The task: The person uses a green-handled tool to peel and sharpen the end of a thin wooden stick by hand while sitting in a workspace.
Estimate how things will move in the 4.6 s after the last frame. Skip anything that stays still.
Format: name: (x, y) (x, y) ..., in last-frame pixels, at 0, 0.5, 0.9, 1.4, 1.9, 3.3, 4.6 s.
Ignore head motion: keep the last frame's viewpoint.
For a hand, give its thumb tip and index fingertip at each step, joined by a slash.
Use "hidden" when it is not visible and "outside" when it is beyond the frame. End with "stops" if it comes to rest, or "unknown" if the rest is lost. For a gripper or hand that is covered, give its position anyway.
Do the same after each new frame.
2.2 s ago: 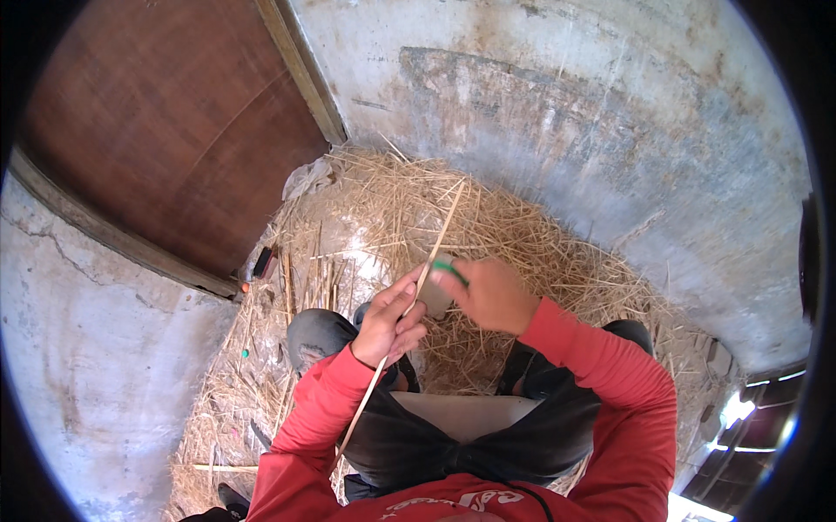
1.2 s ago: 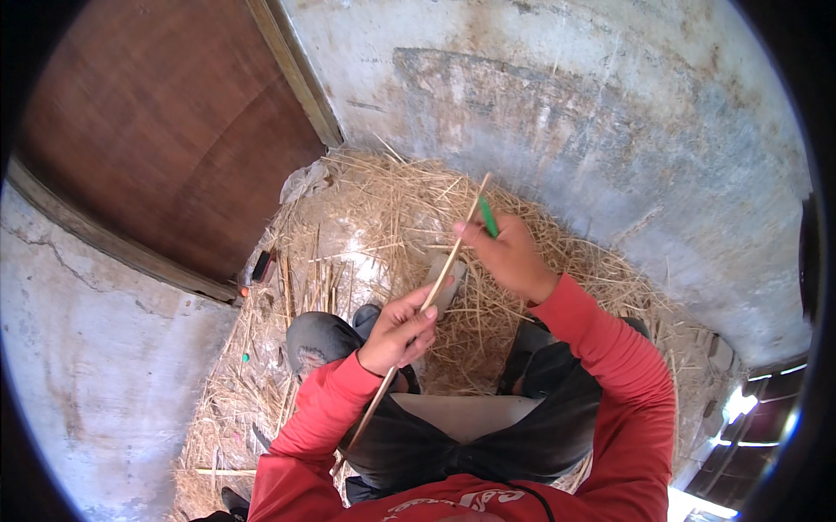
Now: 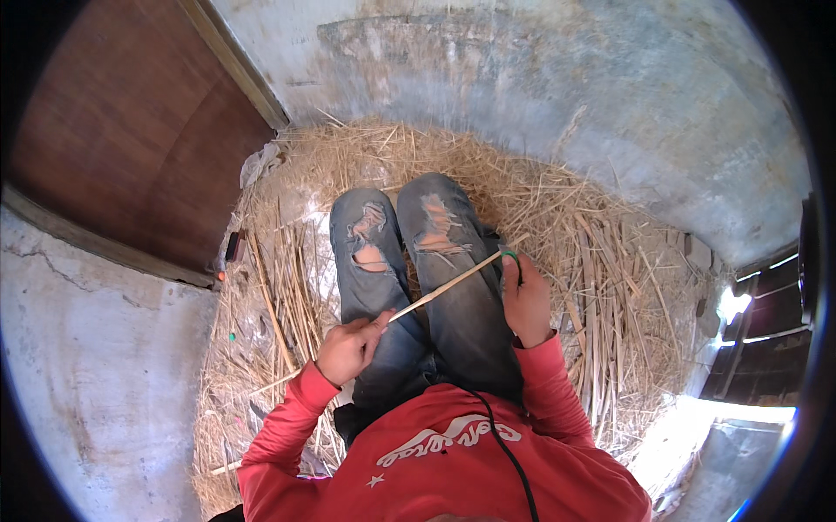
thin bamboo stick: (388, 320) (396, 317) (416, 305) (421, 300) (420, 299) (426, 298) (410, 309)
green-handled utility knife: (512, 258) (496, 256) (481, 266) (503, 254) (489, 267) (499, 244) (560, 216)
left hand: (377, 334)/(391, 312) (391, 330)/(402, 311) (419, 312)/(430, 292) (417, 314)/(429, 287) (418, 310)/(427, 281) (420, 310)/(432, 283) (408, 315)/(404, 308)
right hand: (510, 261)/(511, 263) (494, 260)/(495, 268) (479, 268)/(481, 278) (484, 260)/(484, 268) (476, 276)/(481, 275) (486, 249)/(488, 269) (550, 210)/(553, 224)

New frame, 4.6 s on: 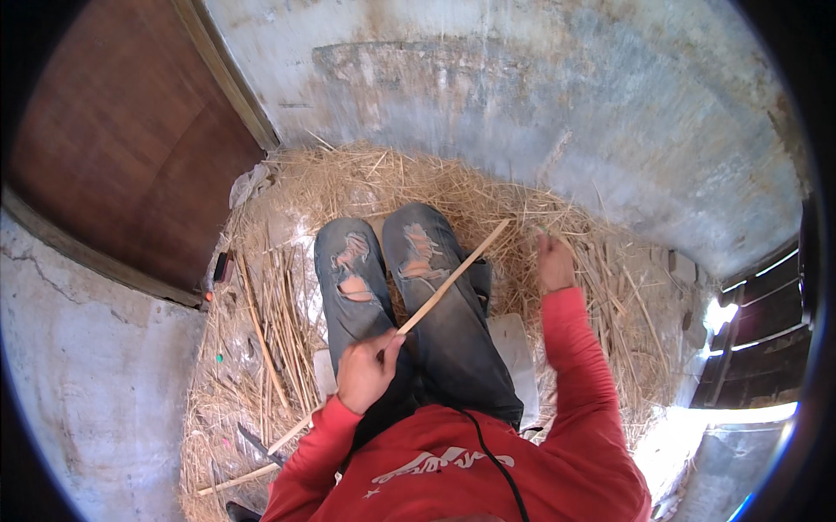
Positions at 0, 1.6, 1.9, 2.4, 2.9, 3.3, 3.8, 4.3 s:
thin bamboo stick: (400, 334) (352, 206) (344, 210) (349, 223) (345, 204) stops
green-handled utility knife: (543, 241) (396, 121) (375, 147) (411, 107) (361, 182) (363, 162) (376, 149) (365, 163)
left hand: (398, 340)/(393, 333) (360, 201)/(357, 181) (353, 209)/(349, 190) (350, 220)/(346, 199) (350, 207)/(348, 192) (350, 209)/(348, 191) (344, 204)/(346, 184) (350, 209)/(353, 189)
right hand: (534, 236)/(537, 249) (383, 129)/(397, 141) (368, 155)/(383, 166) (397, 122)/(409, 134) (356, 182)/(368, 186) (376, 148)/(386, 153) (371, 151)/(388, 163) (379, 147)/(389, 154)

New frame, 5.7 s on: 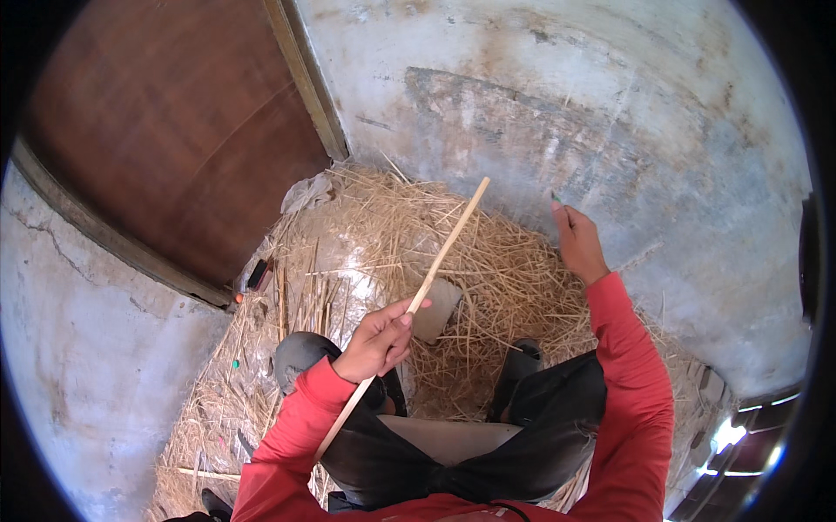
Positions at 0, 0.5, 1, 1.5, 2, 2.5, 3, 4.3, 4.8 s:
thin bamboo stick: (411, 311) (430, 312) (422, 311) (415, 309) (416, 304) (414, 298) (430, 309) (434, 296) (444, 296)
green-handled utility knife: (558, 204) (502, 234) (478, 252) (458, 273) (465, 268) (500, 240) (517, 210) (469, 258) (486, 259)
left hand: (407, 317)/(428, 305) (423, 316)/(447, 306) (416, 315)/(440, 303) (408, 318)/(433, 307) (407, 316)/(433, 306) (396, 312)/(430, 306) (427, 328)/(436, 301) (428, 326)/(435, 293) (434, 322)/(442, 293)
right hand: (555, 203)/(557, 217) (499, 232)/(505, 249) (467, 261)/(483, 264) (457, 274)/(467, 266) (461, 271)/(475, 270) (483, 240)/(484, 248) (507, 213)/(503, 225) (469, 262)/(473, 276) (466, 267)/(480, 275)

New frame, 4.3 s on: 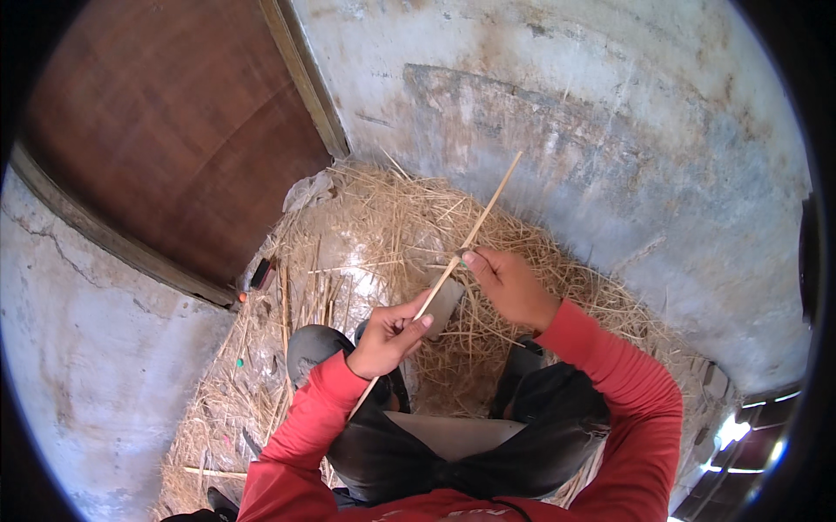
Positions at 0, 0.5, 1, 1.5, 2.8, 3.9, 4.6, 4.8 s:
thin bamboo stick: (435, 291) (445, 292) (416, 282) (249, 124) (456, 235) (458, 261) (465, 348) (384, 338)
green-handled utility knife: (469, 253) (487, 254) (486, 259) (480, 301) (509, 255) (489, 215) (577, 189) (598, 204)
left hand: (429, 321)/(436, 289) (435, 318)/(443, 289) (411, 293)/(427, 276) (258, 106)/(268, 100) (438, 297)/(443, 265) (431, 316)/(445, 293) (387, 435)/(409, 419) (350, 432)/(370, 414)
right hand: (470, 257)/(474, 271) (466, 262)/(480, 270) (461, 280)/(476, 276) (457, 325)/(472, 322) (502, 269)/(509, 269) (474, 238)/(491, 240) (578, 186)/(587, 202) (590, 199)/(600, 211)

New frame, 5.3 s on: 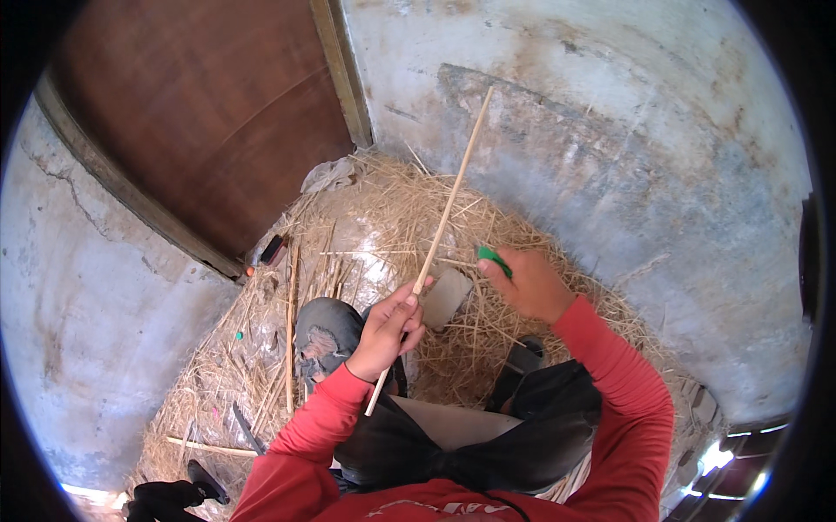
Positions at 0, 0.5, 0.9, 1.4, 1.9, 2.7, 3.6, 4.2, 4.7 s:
thin bamboo stick: (439, 235) (459, 266) (463, 313) (483, 250) (516, 228) (478, 241) (434, 265) (490, 246) (476, 235)
green-handled utility knife: (494, 260) (477, 268) (609, 208) (518, 236) (521, 243) (459, 298) (606, 203) (513, 223) (464, 278)
left hand: (414, 298)/(431, 280) (432, 322)/(447, 302) (375, 412)/(399, 395) (439, 333)/(461, 314) (464, 310)/(477, 289) (438, 309)/(448, 292) (378, 377)/(387, 355) (444, 317)/(442, 299) (441, 312)/(444, 294)
right hand: (485, 268)/(495, 273) (473, 270)/(478, 274) (604, 204)/(602, 221) (492, 246)/(493, 252) (500, 248)/(504, 263) (453, 304)/(473, 302) (599, 205)/(600, 204) (505, 239)/(513, 254) (471, 261)/(483, 276)

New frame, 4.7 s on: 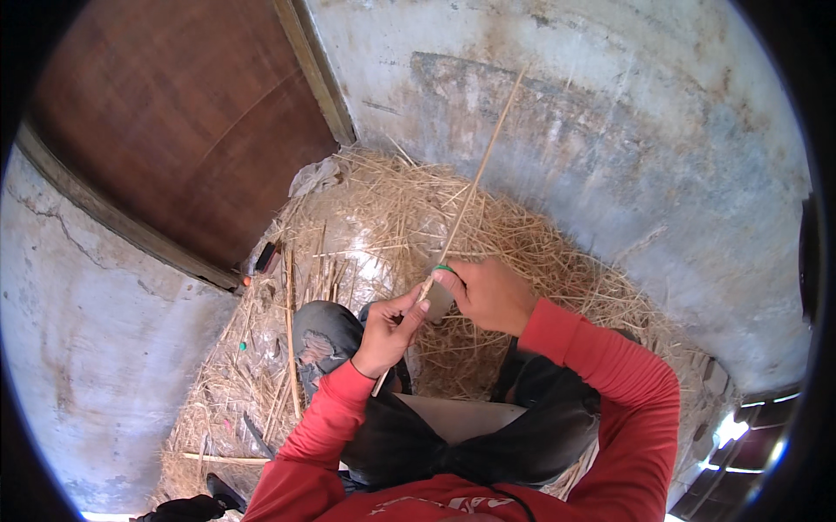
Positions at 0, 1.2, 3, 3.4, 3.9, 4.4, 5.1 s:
thin bamboo stick: (457, 224) (445, 216) (435, 235) (443, 242) (436, 282) (411, 337) (432, 234)
green-handled utility knife: (447, 270) (477, 215) (459, 276) (448, 290) (479, 228) (619, 177) (437, 297)
left hand: (428, 307)/(431, 288) (415, 300)/(428, 281) (407, 327)/(423, 305) (421, 312)/(428, 285) (406, 359)/(420, 332) (352, 430)/(371, 408) (413, 315)/(422, 287)
right hand: (451, 253)/(468, 266) (476, 222)/(480, 244) (450, 286)/(463, 287) (440, 299)/(464, 299) (479, 224)/(485, 224) (588, 173)/(589, 188) (433, 307)/(448, 304)

